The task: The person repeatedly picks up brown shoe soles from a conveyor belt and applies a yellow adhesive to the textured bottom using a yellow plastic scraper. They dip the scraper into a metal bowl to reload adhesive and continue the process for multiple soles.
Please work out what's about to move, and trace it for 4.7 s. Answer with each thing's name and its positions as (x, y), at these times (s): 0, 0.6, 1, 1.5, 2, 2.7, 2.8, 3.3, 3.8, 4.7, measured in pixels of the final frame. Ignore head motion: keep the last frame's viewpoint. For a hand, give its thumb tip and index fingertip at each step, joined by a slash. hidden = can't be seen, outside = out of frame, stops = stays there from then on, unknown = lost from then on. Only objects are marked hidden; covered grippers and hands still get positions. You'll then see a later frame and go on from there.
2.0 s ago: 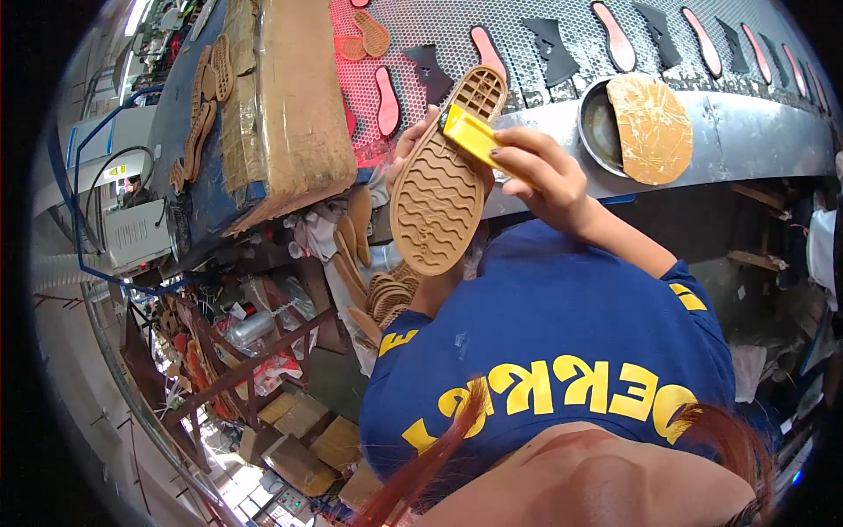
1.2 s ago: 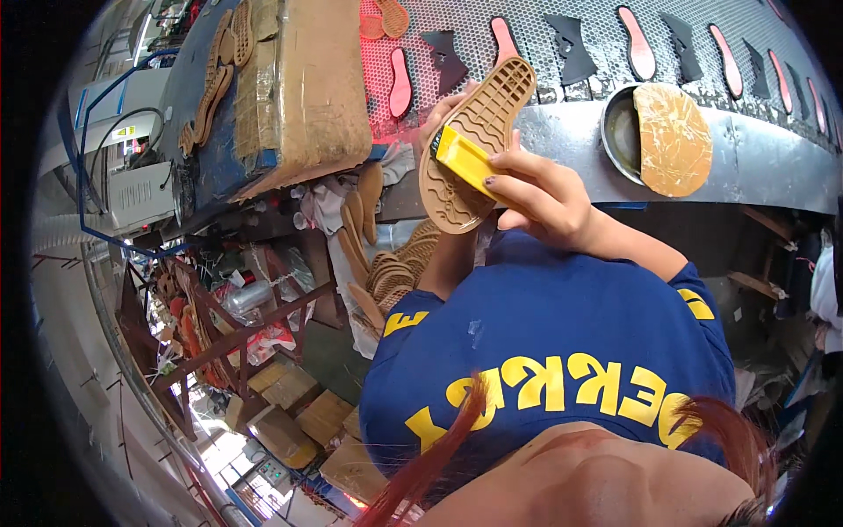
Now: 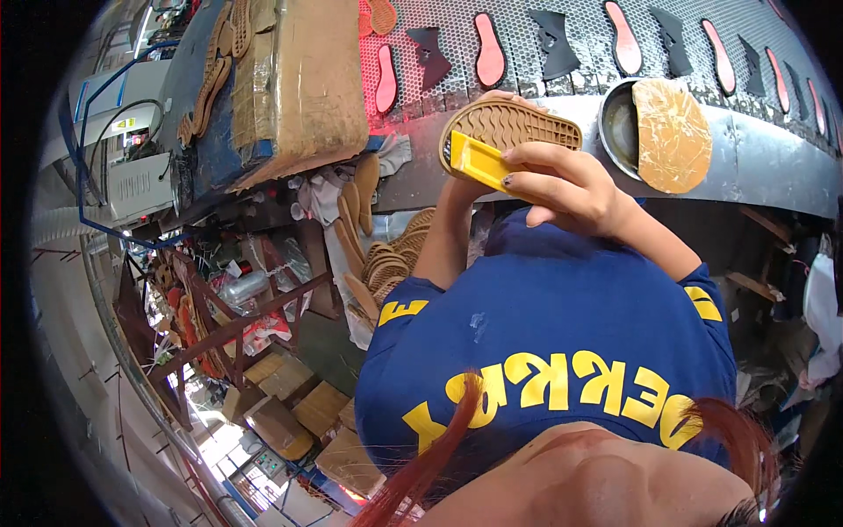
yellow plastic adhesive scraper: (482, 162) (514, 126) (539, 82) (464, 140) (499, 81) (599, 86) (623, 87) (652, 104) (644, 100) (650, 132)
brown rubber shoe sole: (508, 133) (466, 128) (432, 109) (453, 122) (455, 125) (432, 41) outside outside stops
brown rubber shoe sole: hidden hidden hidden hidden hidden hidden hidden (352, 210) (356, 209) (373, 185)
left hand: (491, 122)/(512, 99) (519, 161)/(498, 93) (403, 92)/(454, 69) (417, 90)/(487, 79) (427, 96)/(491, 91) (403, 19)/(449, 9) outside (412, 175)/(390, 165) (376, 227)/(347, 221) (357, 202)/(344, 193)
right hand: (522, 221)/(514, 180) (544, 160)/(554, 135) (562, 78)/(563, 59) (500, 137)/(488, 125) (513, 104)/(497, 88) (617, 88)/(618, 78) (642, 91)/(642, 82) (667, 106)/(665, 97) (662, 99)/(660, 90) (656, 133)/(657, 128)

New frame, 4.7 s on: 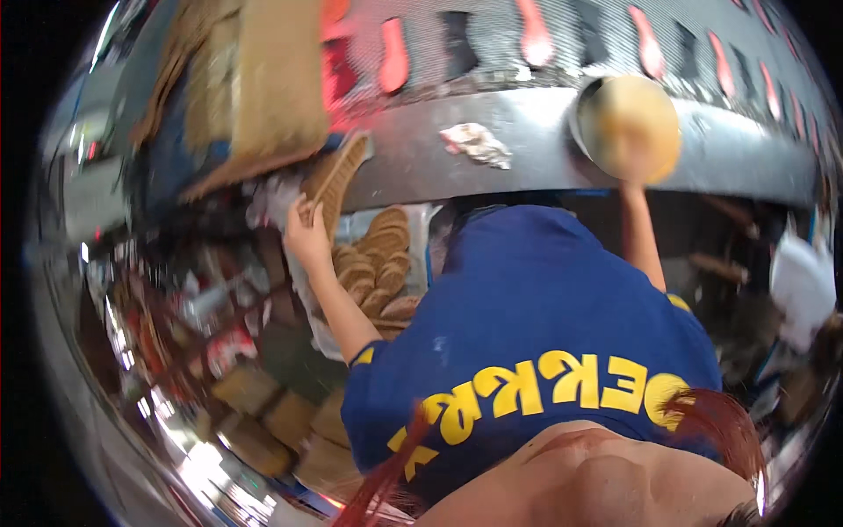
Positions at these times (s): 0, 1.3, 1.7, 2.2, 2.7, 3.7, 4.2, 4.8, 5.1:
yellow plastic adhesive scraper: (619, 125) (587, 132) (595, 121) (593, 47) (551, 48) (534, 72) (524, 107) (499, 167) (497, 187)
brown rubber shoe sole: (336, 182) (409, 121) (395, 86) (490, 94) (517, 122) (519, 126) (508, 123) (493, 108) (500, 106)
left hand: (319, 201)/(305, 192) (393, 123)/(383, 121) (410, 96)/(408, 90) (431, 84)/(512, 94) (444, 109)/(532, 130) (437, 110)/(528, 129) (425, 102)/(523, 123) (414, 93)/(506, 102) (418, 91)/(512, 105)
right hand: (625, 126)/(626, 121) (596, 139)/(597, 133) (615, 126)/(612, 119) (642, 85)/(627, 60) (560, 90)/(571, 71) (574, 104)/(569, 86) (565, 135)/(559, 118) (532, 212)/(537, 186) (536, 226)/(539, 202)

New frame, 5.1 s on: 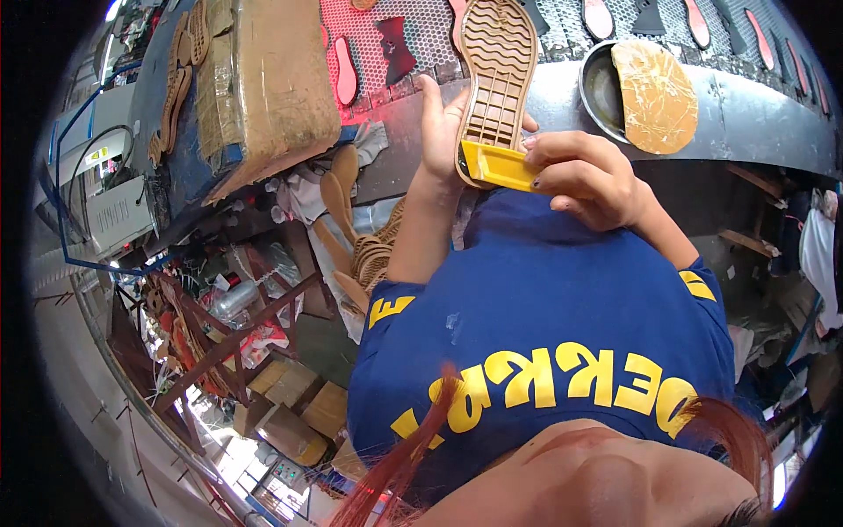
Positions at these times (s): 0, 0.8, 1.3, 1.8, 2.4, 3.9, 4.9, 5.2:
yellow plastic adhesive scraper: (501, 166) (528, 164) (644, 76) (607, 103) (604, 71) (433, 136) (425, 165) (439, 168)
brown rubber shoe sole: (497, 82) (554, 114) (495, 69) (417, 118) (413, 126) (446, 110) (470, 103) (469, 106)
left hand: (414, 77)/(514, 80) (465, 47)/(565, 98) (440, 67)/(515, 75) (454, 114)/(405, 73) (443, 133)/(393, 91) (382, 95)/(429, 55) (444, 103)/(440, 47) (435, 99)/(444, 46)
right hand: (546, 205)/(547, 179) (598, 149)/(587, 149) (688, 89)/(674, 72) (604, 110)/(602, 102) (651, 90)/(630, 77) (483, 218)/(471, 160) (497, 236)/(474, 180) (504, 230)/(488, 180)

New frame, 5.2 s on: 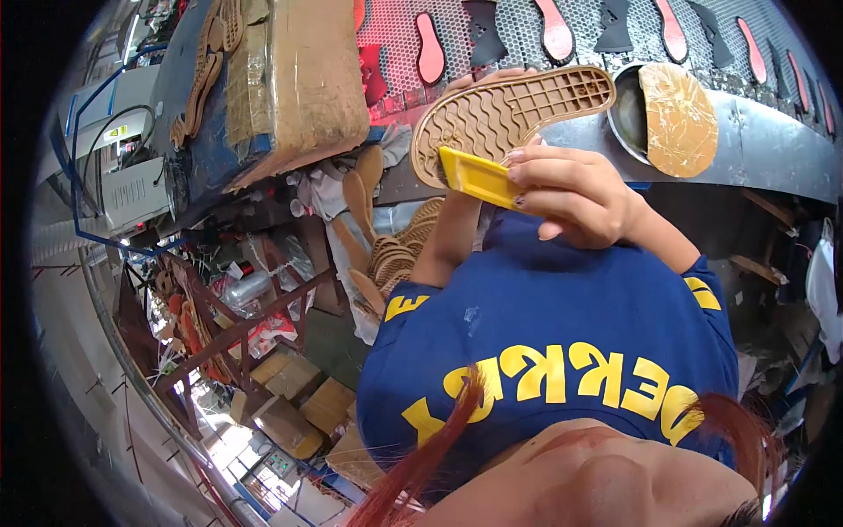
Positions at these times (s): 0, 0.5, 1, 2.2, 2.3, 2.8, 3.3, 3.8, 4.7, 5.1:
yellow plastic adhesive scraper: (479, 178) (526, 56) (512, 84) (592, 88) (602, 95) (617, 98) (645, 116) (641, 124) (636, 85) (598, 59)
brown rubber shoe sole: (507, 119) (457, 111) (489, 121) (463, 50) outside outside stops
brown rubber shoe sole: (358, 204) (358, 204) (358, 204) (358, 204) (358, 204) (358, 204) (352, 199) (402, 152) (549, 113) (563, 117)
left hand: (477, 109)/(486, 58) (403, 80)/(473, 55) (451, 81)/(523, 79) (440, 31)/(474, 21) outside (424, 141)/(395, 132) (364, 213)/(348, 210) (410, 179)/(400, 169) (500, 107)/(554, 107) (504, 106)/(565, 109)
right hand: (537, 242)/(525, 193) (560, 74)/(560, 51) (550, 89)/(539, 70) (610, 86)/(606, 79) (620, 94)/(615, 88) (635, 95)/(630, 86) (656, 117)/(654, 110) (641, 134)/(639, 123) (666, 96)/(661, 85) (613, 82)/(619, 75)

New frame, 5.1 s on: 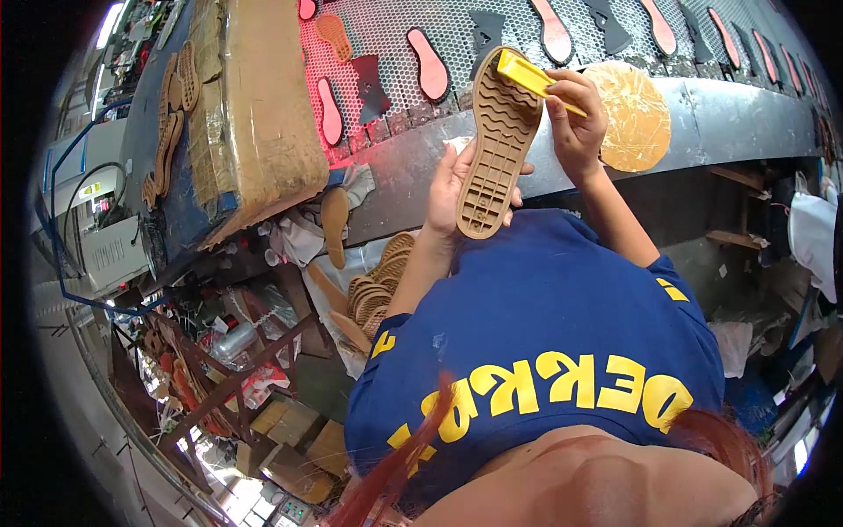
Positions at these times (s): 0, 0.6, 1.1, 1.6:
yellow plastic adhesive scraper: (528, 76) (508, 103) (492, 156) (482, 185)
brown rubber shoe sole: (498, 142) (493, 144) (475, 132) (474, 123)
left hand: (444, 140)/(504, 131) (435, 139)/(502, 130) (416, 126)/(481, 114) (392, 125)/(475, 104)
right hand: (545, 96)/(550, 88) (533, 124)/(534, 112) (511, 178)/(516, 161) (513, 208)/(516, 188)

